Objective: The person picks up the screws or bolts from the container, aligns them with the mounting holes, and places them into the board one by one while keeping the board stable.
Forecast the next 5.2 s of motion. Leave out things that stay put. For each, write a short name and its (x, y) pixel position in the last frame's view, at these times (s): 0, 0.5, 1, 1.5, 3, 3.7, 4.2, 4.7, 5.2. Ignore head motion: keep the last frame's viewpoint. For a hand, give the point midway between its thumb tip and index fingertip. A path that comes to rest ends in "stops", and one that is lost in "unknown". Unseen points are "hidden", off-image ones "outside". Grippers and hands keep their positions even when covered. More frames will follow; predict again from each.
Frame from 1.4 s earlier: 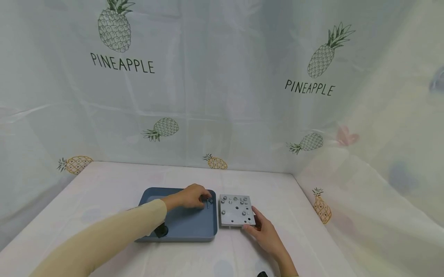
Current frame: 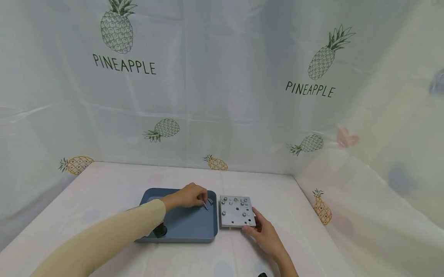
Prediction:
small silver screw: (205, 206) (204, 205) (208, 200) (215, 199) (243, 202) (248, 206) stops
left hand: (204, 205) (203, 203) (209, 200) (218, 198) (246, 204) (251, 208) (252, 208) (252, 210) (247, 206)

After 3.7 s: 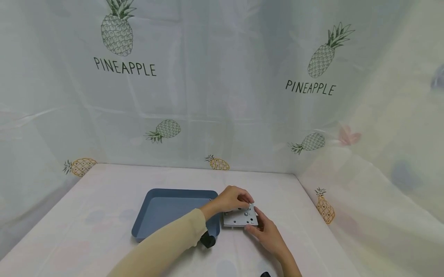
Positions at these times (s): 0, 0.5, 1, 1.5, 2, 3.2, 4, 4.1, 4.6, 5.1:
small silver screw: (213, 202) (213, 202) (213, 202) (213, 202) (213, 202) (212, 203) (215, 198) (217, 198) (227, 198) (239, 203)
left hand: (252, 207) (254, 207) (253, 209) (248, 205) (223, 195) (210, 210) (216, 201) (218, 200) (228, 201) (241, 206)

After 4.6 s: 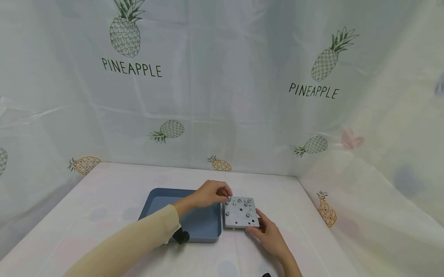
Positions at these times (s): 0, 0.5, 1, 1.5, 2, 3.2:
small silver screw: (230, 199) (241, 204) (250, 212) (253, 215) (254, 216) (251, 218)
left hand: (230, 201) (243, 207) (253, 215) (255, 219) stops

